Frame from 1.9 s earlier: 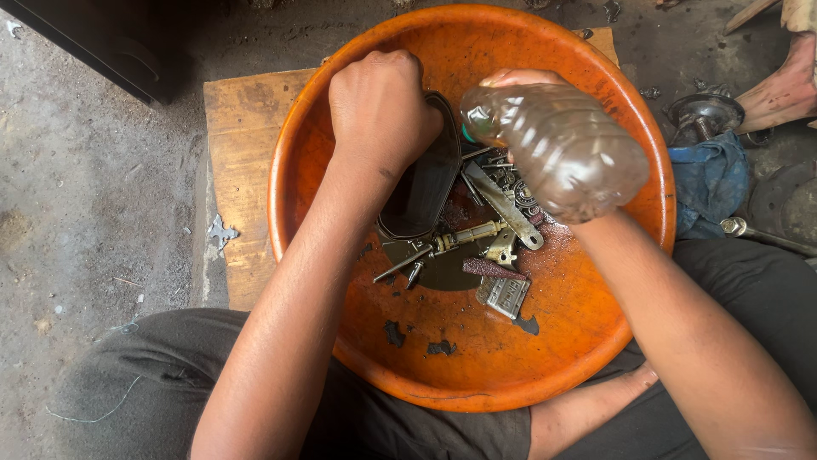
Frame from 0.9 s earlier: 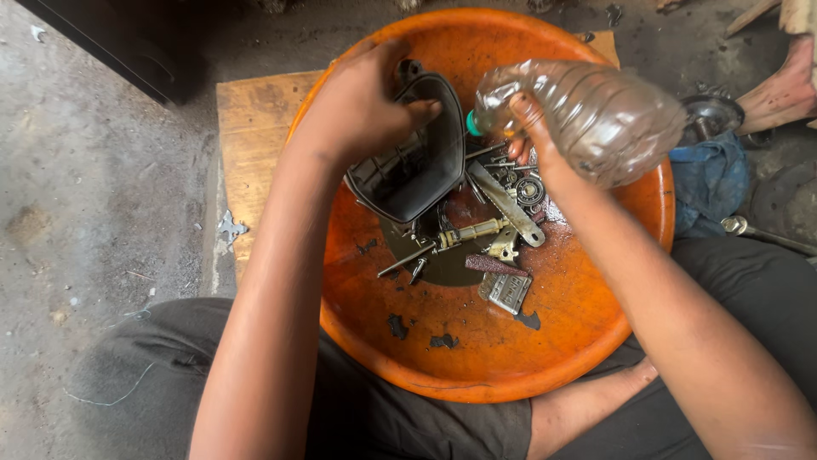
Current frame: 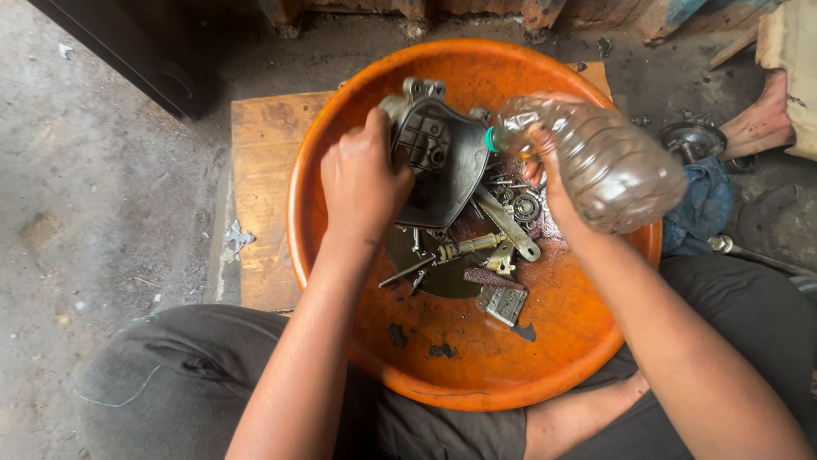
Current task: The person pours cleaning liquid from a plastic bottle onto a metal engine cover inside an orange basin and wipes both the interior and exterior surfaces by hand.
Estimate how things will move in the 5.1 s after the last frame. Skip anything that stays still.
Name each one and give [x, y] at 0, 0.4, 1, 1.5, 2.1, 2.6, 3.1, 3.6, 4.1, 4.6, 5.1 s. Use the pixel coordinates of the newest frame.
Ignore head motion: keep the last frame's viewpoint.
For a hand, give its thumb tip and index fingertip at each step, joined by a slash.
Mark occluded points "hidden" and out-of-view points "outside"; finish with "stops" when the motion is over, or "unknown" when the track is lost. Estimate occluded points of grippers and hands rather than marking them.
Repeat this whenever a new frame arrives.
grey metal engine cover: [434, 160] [426, 159] [430, 149] [429, 138] stops
clear plastic bottle with green cap: [594, 160] [629, 133] [608, 139] [577, 159] [574, 150] [573, 149] [559, 154] [550, 167] [536, 178] [540, 168] [596, 138]
left hand: [394, 156]/[382, 130] [384, 129]/[372, 125] [388, 120]/[384, 106] [390, 117]/[385, 100] [392, 114]/[387, 100] [393, 114]/[390, 96] [395, 114]/[390, 97] [398, 115]/[395, 95] [399, 119]/[394, 100] [396, 117]/[391, 97] [394, 120]/[389, 105]
right hand: [534, 132]/[531, 119] [563, 110]/[552, 106] [529, 120]/[525, 116] [514, 143]/[511, 134] [512, 138]/[508, 138] [506, 139]/[505, 140] [491, 147]/[490, 141] [490, 148]/[487, 152] [490, 155]/[490, 150] [479, 160]/[483, 152] [537, 125]/[536, 120]

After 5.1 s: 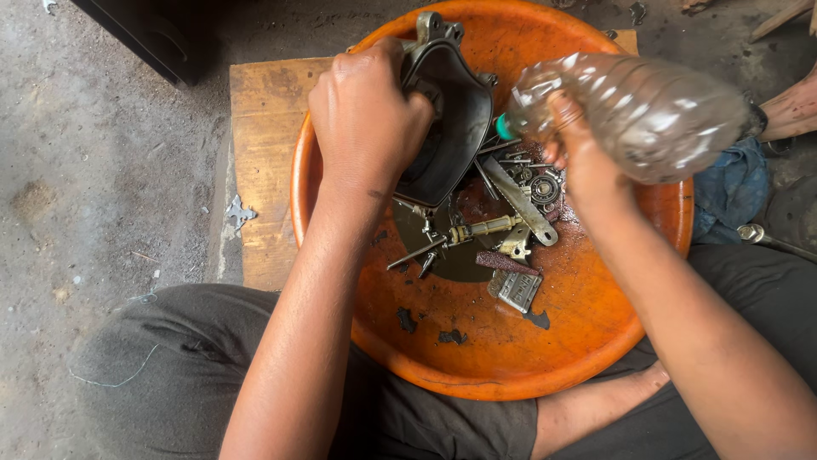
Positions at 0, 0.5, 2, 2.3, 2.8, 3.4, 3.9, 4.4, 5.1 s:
grey metal engine cover: [443, 118] [436, 126] [436, 153] [442, 154] [456, 149] [452, 143] [448, 134] [453, 132] [450, 125]
clear plastic bottle with green cap: [625, 115] [649, 122] [590, 125] [596, 141] [580, 145] [575, 145] [556, 159] [589, 129] [567, 152]
left hand: [402, 93]/[396, 75] [399, 97]/[394, 76] [386, 139]/[361, 106] [406, 121]/[410, 96] [428, 123]/[433, 93] [423, 108]/[427, 87] [420, 100]/[421, 77] [420, 99]/[424, 73] [419, 96]/[421, 70]
right hand: [560, 100]/[558, 94] [578, 83]/[566, 84] [515, 121]/[527, 71] [521, 120]/[529, 75] [515, 127]/[520, 83] [515, 127]/[517, 89] [514, 133]/[501, 109] [525, 119]/[532, 83] [498, 148]/[503, 120]

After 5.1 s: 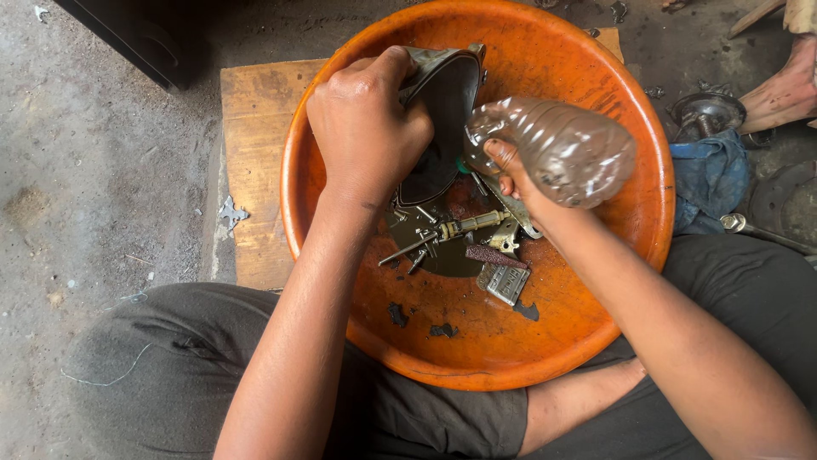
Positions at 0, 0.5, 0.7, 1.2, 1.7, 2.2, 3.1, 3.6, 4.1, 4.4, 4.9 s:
grey metal engine cover: [437, 121] [435, 121] [435, 119] [440, 112] [451, 94] [448, 97] [451, 96] [437, 118] [430, 134] [434, 121] [407, 86]
clear plastic bottle with green cap: [553, 148] [553, 155] [546, 163] [559, 147] [571, 164] [608, 154] [624, 139] [617, 143] [595, 151] [609, 101] [543, 221]
left hand: [406, 94]/[407, 69] [404, 92]/[405, 68] [404, 91]/[403, 68] [405, 92]/[404, 68] [390, 90]/[394, 63] [381, 87]/[384, 65] [395, 90]/[399, 64] [386, 89]/[385, 68] [376, 100]/[376, 71] [365, 93]/[372, 80] [323, 96]/[326, 88]
right hand: [485, 146]/[491, 118] [500, 129]/[511, 92] [497, 140]/[502, 101] [503, 121]/[512, 88] [532, 118]/[536, 79] [540, 113]/[552, 73] [554, 103]/[577, 59] [548, 102]/[564, 62] [525, 119]/[533, 83] [564, 133]/[577, 137] [557, 230]/[584, 229]

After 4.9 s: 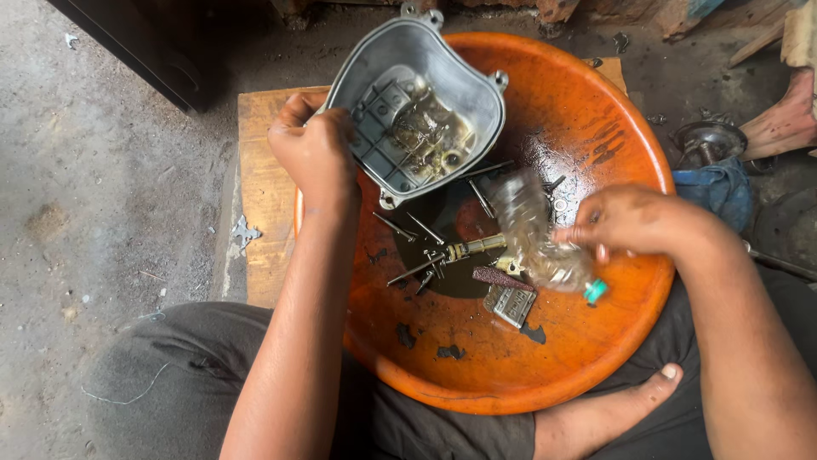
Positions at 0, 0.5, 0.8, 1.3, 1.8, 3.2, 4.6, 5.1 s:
grey metal engine cover: [415, 110] [473, 117] [544, 133] [575, 108] [550, 99] [535, 119] [552, 122] [544, 115]
left hand: [335, 117]/[338, 110] [393, 140]/[392, 129] [451, 132]/[444, 152] [333, 66]/[376, 89] [342, 72]/[375, 90] [343, 70]/[371, 87] [360, 83]/[387, 94] [352, 76]/[380, 86]
right hand: [557, 249]/[583, 249] [544, 157]/[535, 96] [598, 144]/[591, 100] [634, 112]/[611, 102] [607, 97]/[575, 91] [601, 105]/[570, 98] [622, 105]/[618, 46] [608, 113]/[576, 109]

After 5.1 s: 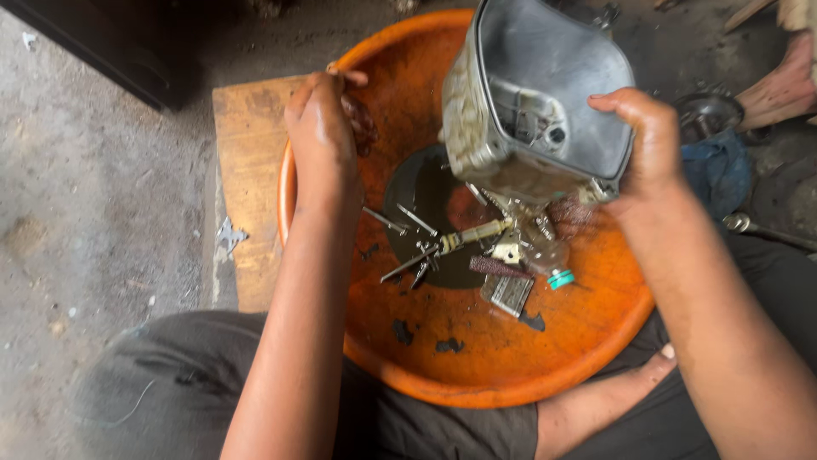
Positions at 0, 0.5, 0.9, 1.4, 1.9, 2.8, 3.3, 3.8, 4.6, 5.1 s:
grey metal engine cover: [539, 102] [543, 100] [551, 110] [545, 137] [523, 142] [586, 77] [564, 96] [546, 105] [507, 161] [486, 181]
left hand: [333, 74]/[363, 83] [300, 47]/[336, 62] [307, 50]/[341, 65] [252, 60]/[356, 3] [306, 53]/[382, 40] [259, 48]/[318, 33] [316, 54]/[354, 65] [405, 93]/[466, 163] [351, 49]/[422, 104] [413, 152]/[442, 101]
right hand: [607, 97]/[573, 94] [610, 93]/[597, 87] [622, 89]/[590, 92] [616, 99]/[581, 94] [593, 105]/[562, 97] [588, 191]/[754, 73] [637, 102]/outside [639, 130]/[758, 10] [597, 248]/[618, 219] [511, 299]/[498, 304]

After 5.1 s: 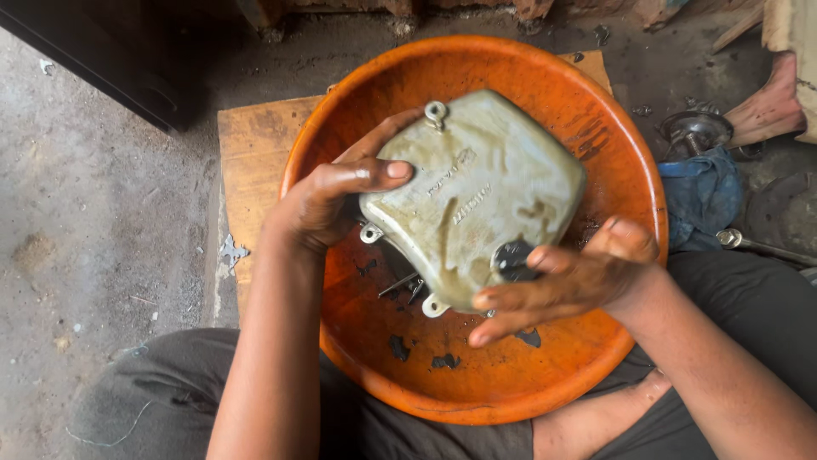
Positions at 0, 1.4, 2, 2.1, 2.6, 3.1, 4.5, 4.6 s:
grey metal engine cover: [472, 198] [381, 98] [465, 162] [472, 174] [468, 168] [471, 155] [459, 126] [452, 131]
clear plastic bottle with green cap: hidden [557, 149] [701, 37] [692, 51] [708, 49] [709, 54] [695, 60] [692, 52]
left hand: [399, 173]/[430, 121] [301, 126]/[339, 102] [382, 135]/[423, 164] [391, 141]/[426, 174] [390, 136]/[419, 173] [437, 131]/[425, 168] [440, 129]/[417, 147] [437, 124]/[410, 156]
right hand: [502, 314]/[487, 319] [549, 165]/[544, 162] [646, 39]/[670, 19] [627, 38]/[665, 10] [682, 17]/[710, 6] [720, 10]/[719, 21] [723, 25]/[730, 65] [726, 15]/[728, 57]

